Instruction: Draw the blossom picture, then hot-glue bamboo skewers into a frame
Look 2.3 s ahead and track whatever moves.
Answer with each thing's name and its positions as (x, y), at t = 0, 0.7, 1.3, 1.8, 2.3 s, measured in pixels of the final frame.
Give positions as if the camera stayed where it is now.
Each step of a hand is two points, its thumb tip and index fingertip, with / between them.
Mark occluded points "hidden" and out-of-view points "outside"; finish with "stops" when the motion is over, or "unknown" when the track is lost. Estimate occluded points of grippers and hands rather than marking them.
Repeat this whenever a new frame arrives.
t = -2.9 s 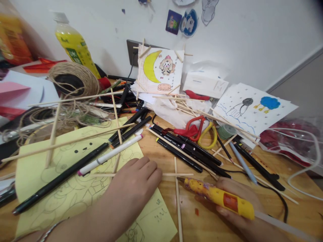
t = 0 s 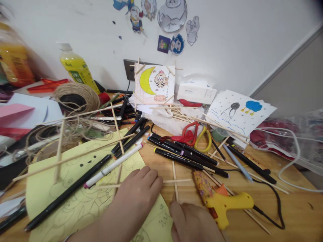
left hand: (155, 186)/(156, 192) (154, 189)/(157, 190) (160, 191)/(158, 192) (159, 189)/(157, 192) (158, 189)/(157, 191)

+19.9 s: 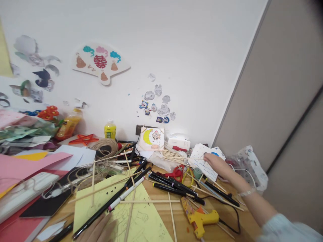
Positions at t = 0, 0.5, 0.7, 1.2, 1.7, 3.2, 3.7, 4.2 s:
yellow hot glue gun: (197, 216) (197, 216) (197, 216) (197, 216) (197, 216) (196, 217) (219, 226) (217, 241)
bamboo skewer: hidden (175, 225) outside outside outside outside stops
right hand: (204, 158)/(205, 163) (213, 212)/(217, 229) (211, 240)/outside outside outside (211, 221)/(197, 210) (216, 228)/(210, 215) outside/(213, 240)

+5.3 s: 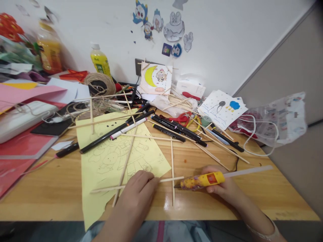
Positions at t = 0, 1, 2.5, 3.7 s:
yellow hot glue gun: (203, 181) (203, 180) (206, 166) (206, 168)
bamboo skewer: (138, 184) (138, 184) (144, 185) (145, 186)
left hand: (153, 187)/(161, 180) (154, 187)/(162, 180) (155, 191)/(165, 188) (159, 190)/(164, 191)
right hand: (208, 191)/(200, 177) (207, 191)/(200, 177) (206, 166)/(203, 162) (209, 167)/(204, 162)

